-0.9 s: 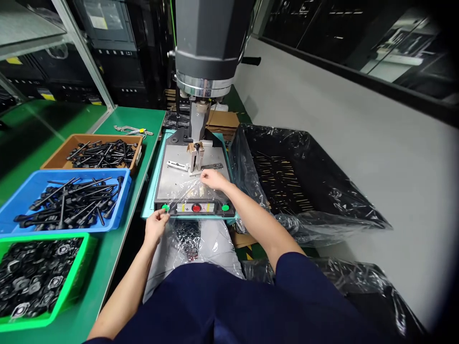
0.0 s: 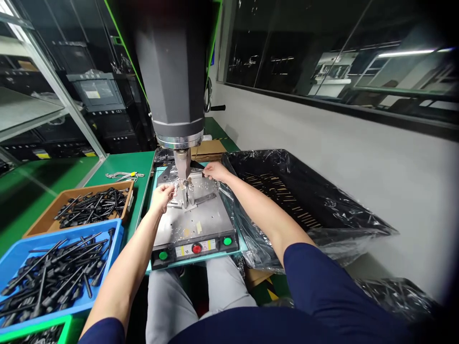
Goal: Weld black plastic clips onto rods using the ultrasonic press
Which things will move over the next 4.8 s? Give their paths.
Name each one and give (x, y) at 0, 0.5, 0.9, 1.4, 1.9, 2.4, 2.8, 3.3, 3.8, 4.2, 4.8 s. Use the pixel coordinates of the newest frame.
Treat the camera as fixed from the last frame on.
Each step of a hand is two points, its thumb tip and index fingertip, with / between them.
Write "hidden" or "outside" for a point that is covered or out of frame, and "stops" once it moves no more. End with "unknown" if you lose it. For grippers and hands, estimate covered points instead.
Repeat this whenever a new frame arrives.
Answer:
clear plastic film sheet: (191, 199) (193, 199) (192, 199) (190, 204) (190, 211) (190, 211) (190, 211) (190, 211) (190, 211) (190, 211) (194, 239)
left hand: (176, 184)/(172, 188) (181, 177)/(176, 181) (181, 178)/(176, 183) (159, 184)/(158, 188) (163, 252)/(148, 242) (163, 247)/(151, 238) (161, 246)/(150, 239) (163, 251)/(150, 238) (163, 251)/(150, 238) (163, 256)/(148, 246) (167, 268)/(164, 269)
right hand: (204, 173)/(204, 173) (204, 170)/(206, 173) (202, 175)/(208, 176) (217, 168)/(216, 166) (235, 247)/(239, 234) (230, 241)/(235, 229) (230, 241)/(235, 229) (230, 240)/(236, 229) (230, 241)/(235, 229) (231, 245)/(238, 233) (230, 269)/(232, 273)

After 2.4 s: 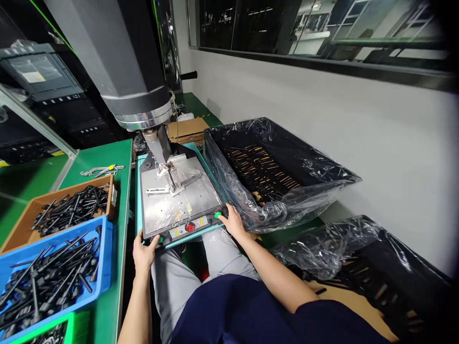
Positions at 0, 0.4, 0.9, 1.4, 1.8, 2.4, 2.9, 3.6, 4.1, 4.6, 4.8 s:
black plastic rod with clip: (170, 178) (170, 178) (170, 178) (170, 178) (170, 178) (170, 178) (170, 178) (170, 178) (171, 178) (173, 228) (168, 250)
clear plastic film sheet: (178, 195) (178, 195) (178, 195) (178, 195) (178, 195) (187, 220) (191, 240) (197, 257) (194, 254) stops
left hand: (157, 234)/(144, 229) (155, 234)/(143, 229) (158, 238)/(143, 229) (158, 238)/(143, 229) (159, 242)/(142, 236) (165, 251)/(163, 253) (166, 256)/(166, 254) (180, 295)/(179, 301) (160, 298)/(158, 298) (166, 266)/(161, 250) (175, 266)/(177, 258)
right hand: (221, 215)/(224, 203) (221, 215)/(225, 204) (220, 215)/(225, 204) (221, 215)/(225, 204) (222, 218)/(227, 207) (223, 239)/(226, 242) (233, 262)/(233, 259) (227, 231)/(228, 232) (167, 170)/(166, 170) (161, 213)/(169, 209) (151, 243)/(160, 235)

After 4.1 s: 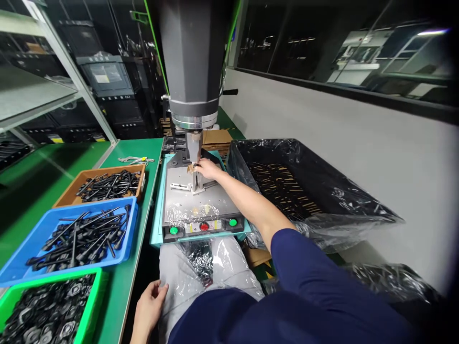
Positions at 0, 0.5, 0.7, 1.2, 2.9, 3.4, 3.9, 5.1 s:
black plastic rod with clip: (196, 176) (194, 220) (185, 238) hidden hidden hidden hidden hidden
small black plastic clip: hidden hidden hidden hidden hidden (155, 236) (187, 228) (194, 207)
left hand: (166, 284)/(162, 284) (182, 251)/(178, 237) (191, 254)/(192, 248) (123, 238)/(122, 239) unknown
right hand: (195, 168)/(193, 168) (188, 202)/(193, 202) (176, 226)/(182, 222) (187, 235)/(186, 234) unknown

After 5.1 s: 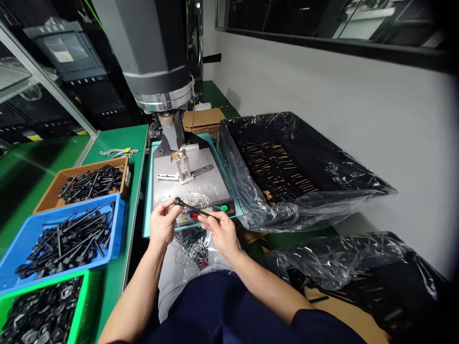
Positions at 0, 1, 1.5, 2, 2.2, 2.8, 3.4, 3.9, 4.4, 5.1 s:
clear plastic film sheet: (195, 237) (195, 237) (195, 237) (193, 235) (196, 233) (199, 227) (182, 184) (186, 176) (191, 177) (193, 180)
small black plastic clip: (177, 201) (178, 153) stops
black plastic rod: (198, 211) (182, 165) stops
left hand: (180, 205)/(174, 200) (180, 154)/(178, 153) (179, 156)/(180, 155) (179, 160)/(180, 154) (172, 171)/(171, 166) (205, 192)/(204, 192) (148, 158)/(146, 159) (155, 147)/(152, 154) (166, 147)/(166, 152) (167, 152)/(165, 158)
right hand: (209, 216)/(208, 214) (214, 210)/(213, 204) (217, 214)/(216, 208) (223, 216)/(222, 212) (229, 218)/(230, 214) (220, 223)/(221, 223) (210, 172)/(214, 174) (207, 150)/(212, 153) (215, 155)/(219, 157) (212, 145)/(212, 144)

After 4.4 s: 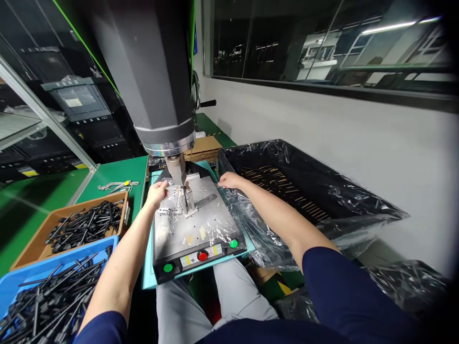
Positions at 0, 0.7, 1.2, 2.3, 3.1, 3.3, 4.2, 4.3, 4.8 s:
clear plastic film sheet: (195, 210) (198, 214) (201, 222) (202, 218) (198, 220) (196, 222) (199, 249) (201, 254) (198, 258)
left hand: (169, 181)/(168, 186) (170, 186)/(167, 192) (141, 234)/(135, 228) (168, 269)/(158, 263) (154, 234)/(148, 233) (158, 231)/(154, 232) (153, 290)/(153, 290) (155, 295)/(154, 296) unknown
right hand: (217, 185)/(222, 188) (216, 178)/(216, 176) (255, 258)/(251, 254) (235, 248)/(242, 237) (243, 244)/(243, 240) (235, 245)/(239, 242) (248, 260)/(251, 259) (248, 261)/(251, 259) (251, 257)/(252, 251)

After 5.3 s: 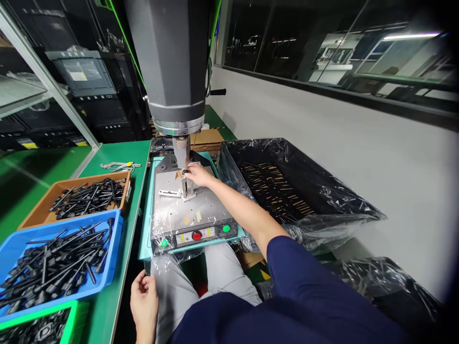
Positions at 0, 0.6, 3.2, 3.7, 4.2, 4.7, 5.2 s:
small black plastic clip: (185, 172) (204, 176) hidden hidden hidden hidden hidden
black plastic rod: (186, 183) (194, 190) hidden hidden hidden hidden hidden
small black plastic clip: hidden hidden hidden (31, 329) (155, 244) (187, 248) (195, 245)
left hand: (154, 275)/(144, 271) (161, 261)/(157, 257) (55, 343)/(48, 343) (49, 324)/(45, 314) (155, 251)/(155, 239) (186, 256)/(187, 240) (191, 249)/(196, 237)
right hand: (186, 175)/(184, 171) (201, 176)/(201, 175) unknown

